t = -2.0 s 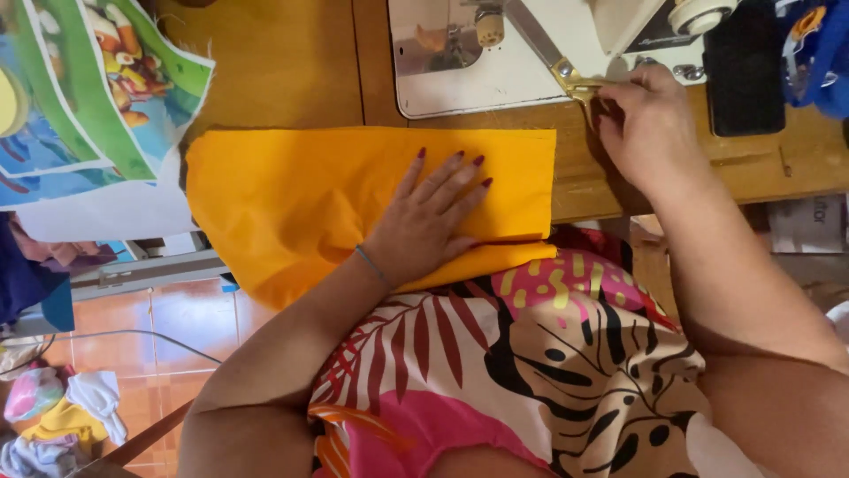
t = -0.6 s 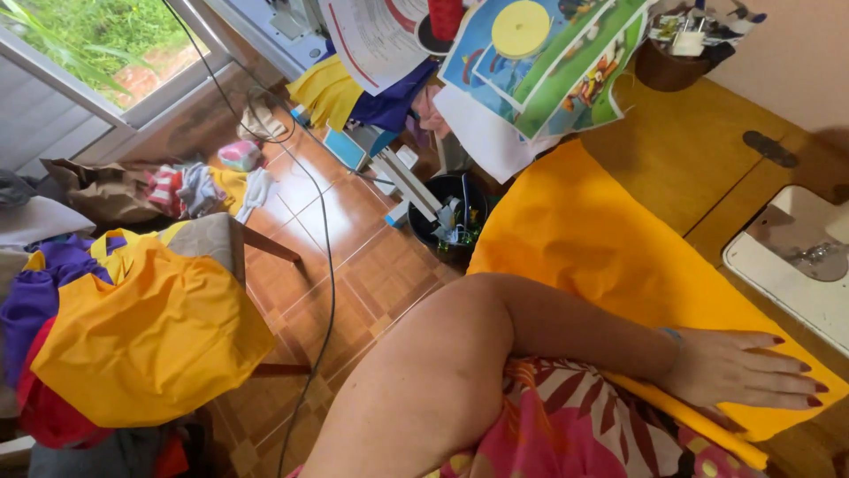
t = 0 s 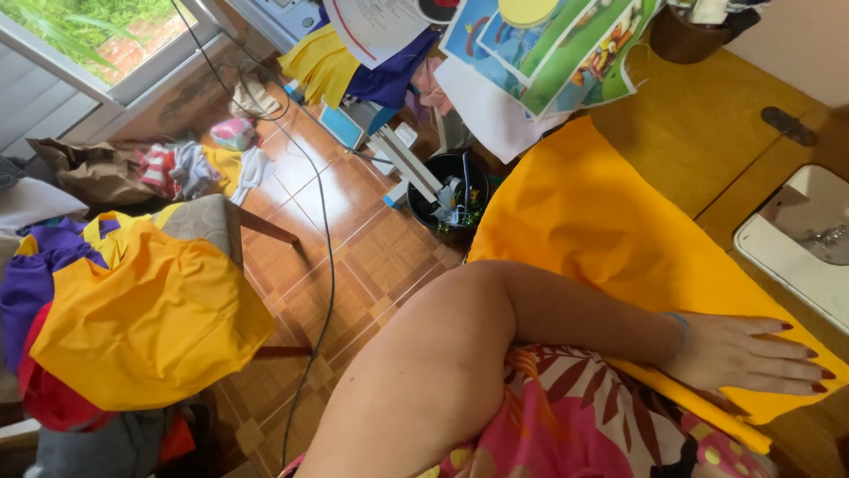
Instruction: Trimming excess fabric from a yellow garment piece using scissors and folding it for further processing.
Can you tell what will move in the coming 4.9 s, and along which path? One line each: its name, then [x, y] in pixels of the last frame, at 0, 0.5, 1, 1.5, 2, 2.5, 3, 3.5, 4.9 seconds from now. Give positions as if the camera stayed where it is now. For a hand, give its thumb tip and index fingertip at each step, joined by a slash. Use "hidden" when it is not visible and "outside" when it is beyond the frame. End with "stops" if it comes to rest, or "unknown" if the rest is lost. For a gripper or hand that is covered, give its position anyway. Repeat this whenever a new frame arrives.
yellow garment piece: [610, 239] [629, 241] [652, 248] [648, 243] [648, 245] [649, 243] [644, 242] [642, 242] [635, 243]
gold-handled scissors: hidden outside outside outside outside outside outside outside [841, 404]
left hand: [746, 422]/[812, 390] [767, 382]/[815, 370] [754, 378]/[809, 391] [756, 378]/[812, 389] [758, 382]/[813, 388] [757, 377]/[815, 388] [757, 378]/[811, 390] [758, 382]/[807, 391] [758, 381]/[805, 392]

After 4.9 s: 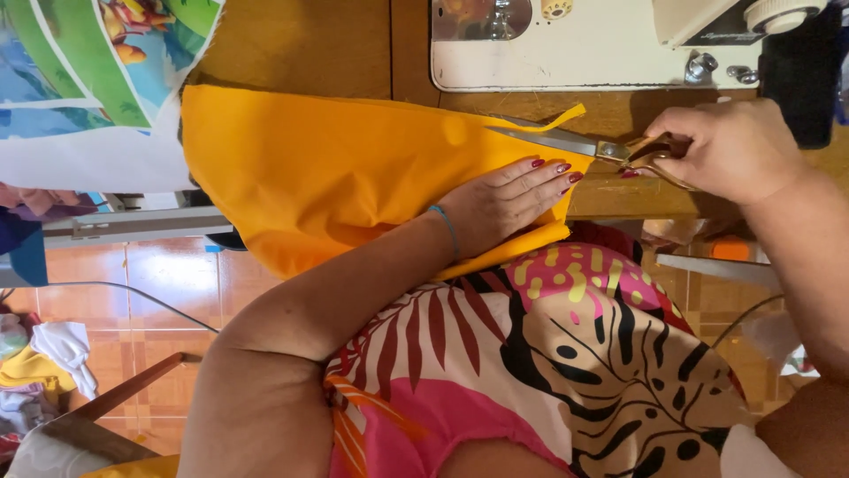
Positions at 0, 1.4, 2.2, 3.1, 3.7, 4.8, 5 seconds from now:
yellow garment piece: [365, 173] [358, 171] [360, 171] [358, 172] [357, 175] [344, 178] [388, 187]
gold-handled scissors: [608, 151] [565, 141] [555, 136] [534, 131] [524, 130] [521, 131] [516, 127]
left hand: [537, 207]/[570, 187] [531, 212]/[566, 192] [528, 213]/[564, 194] [528, 212]/[565, 193] [530, 214]/[566, 194] [524, 196]/[527, 190] [364, 111]/[298, 77]
right hand: [652, 156]/[652, 140] [596, 145]/[607, 123] [605, 142]/[604, 122] [578, 134]/[575, 117] [569, 137]/[569, 117] [570, 129]/[564, 115] [560, 127]/[558, 111]

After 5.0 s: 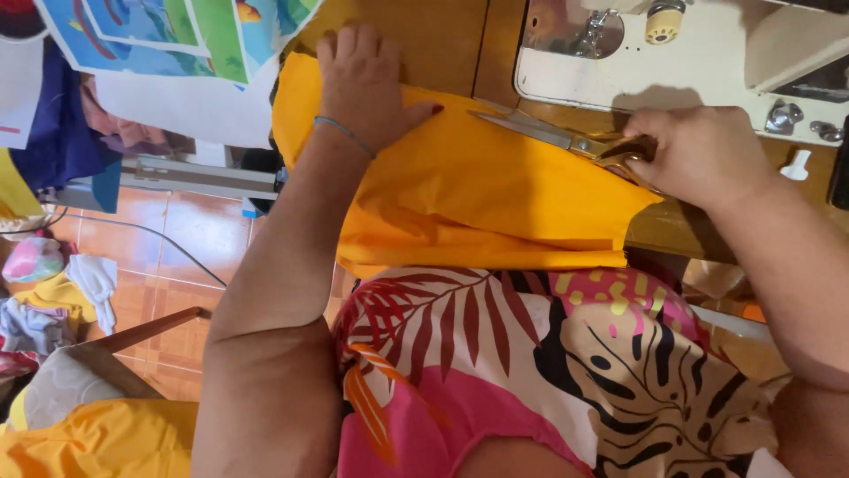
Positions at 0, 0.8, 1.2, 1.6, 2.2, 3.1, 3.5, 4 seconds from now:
yellow garment piece: [451, 179] [460, 193] [460, 209] [464, 213] [464, 210] [461, 214] [472, 203] [497, 204]
gold-handled scissors: [584, 145] [576, 157] [566, 169] [541, 169] [536, 166] [525, 166] [555, 149] [692, 177]
thin yellow fabric strip: [577, 131] [577, 131] [577, 131] [577, 131] [577, 131] [577, 131] [577, 131] [578, 150]
left hand: [444, 104]/[390, 62] [453, 130]/[453, 135] [446, 159]/[456, 154] [455, 166]/[470, 157] [452, 159]/[461, 157] [450, 159]/[461, 152] [461, 150]/[455, 159] [506, 152]/[505, 137]
right hand: [628, 152]/[630, 135] [617, 181]/[613, 153] [611, 187]/[599, 160] [578, 179]/[575, 151] [571, 180]/[570, 149] [558, 178]/[559, 150] [594, 181]/[597, 153] [706, 220]/[722, 209]

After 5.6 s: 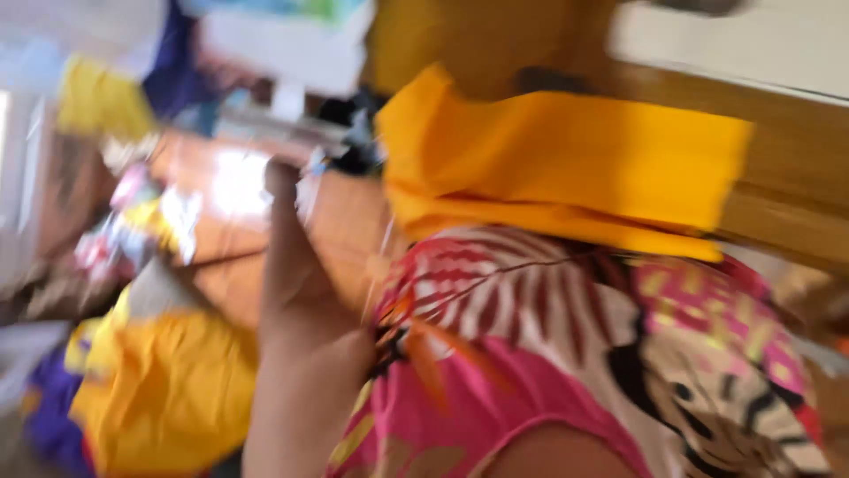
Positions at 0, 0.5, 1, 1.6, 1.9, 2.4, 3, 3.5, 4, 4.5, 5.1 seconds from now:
yellow garment piece: [550, 166] [550, 166] [550, 166] [550, 166] [550, 166] [576, 168] [574, 169] [569, 175] [567, 178] [573, 235] [522, 216]
left hand: [306, 155]/[295, 159] [293, 97]/[287, 88] [393, 179]/[408, 150] [389, 136]/[389, 131] outside [576, 130]/[579, 102] [563, 125]/[556, 97] [547, 189]/[581, 177] [565, 190]/[583, 173] [567, 312]/[550, 287] [510, 213]/[500, 176]

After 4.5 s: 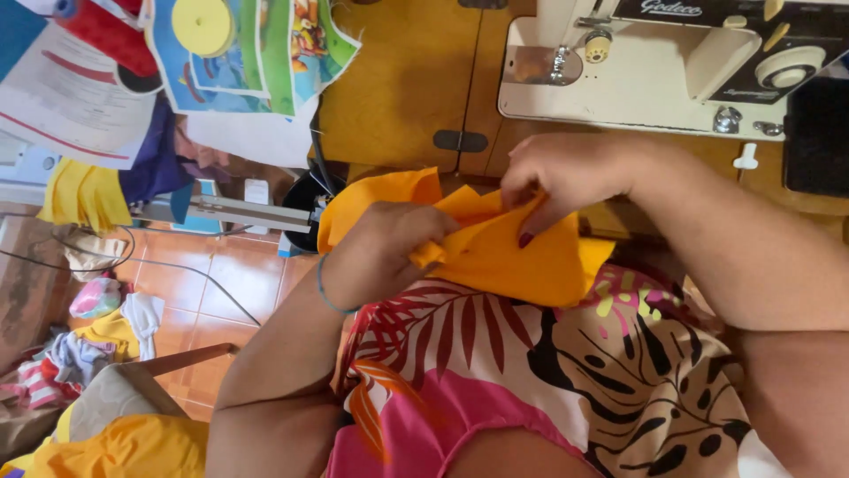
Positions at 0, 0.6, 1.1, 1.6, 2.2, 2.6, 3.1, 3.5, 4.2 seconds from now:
yellow garment piece: [478, 239] [433, 231] [374, 82] [454, 143] [452, 140] [450, 131] [425, 108] [419, 107] [417, 102]
left hand: [452, 256]/[440, 245] [399, 199]/[388, 177] outside [532, 77]/[541, 49] [528, 47]/[538, 32] [523, 46]/outside [540, 107]/[556, 86] [535, 114]/[546, 75] [526, 80]/[549, 59]
right hand: [526, 238]/[510, 217] [484, 198]/[466, 167] [463, 107]/[435, 65] [556, 110]/[556, 100] [559, 111]/[560, 79] [554, 116]/[567, 83] [549, 121]/[561, 86] [556, 109]/[559, 98] [561, 101]/[550, 83]

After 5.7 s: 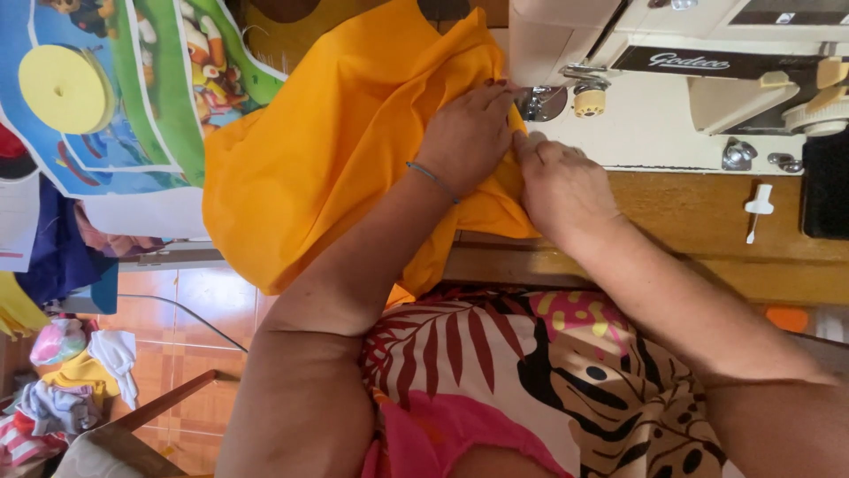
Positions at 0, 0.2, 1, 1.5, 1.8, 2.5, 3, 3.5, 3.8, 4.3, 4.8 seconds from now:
yellow garment piece: [371, 149] [371, 149] [374, 148] [373, 127] [379, 114] [379, 111] [371, 119] [370, 141] [376, 80] [393, 75] [399, 191]
left hand: [506, 121]/[520, 90] [512, 118]/[520, 90] [523, 127]/[520, 85] [546, 116]/[544, 72] [552, 119]/[556, 59] [547, 117]/[556, 62] [542, 114]/[533, 38] [491, 221]/[491, 172] [467, 159]/[434, 86] [506, 156]/[492, 147] [551, 265]/[554, 249]
right hand: [543, 172]/[520, 133] [547, 172]/[525, 133] [548, 174]/[538, 129] [553, 173]/[547, 126] [543, 179]/[541, 157] [599, 79]/[606, 108] [565, 157]/[555, 158] [553, 159]/[563, 147] [559, 163]/[568, 146] [550, 161]/[557, 142] [535, 167]/[537, 141]

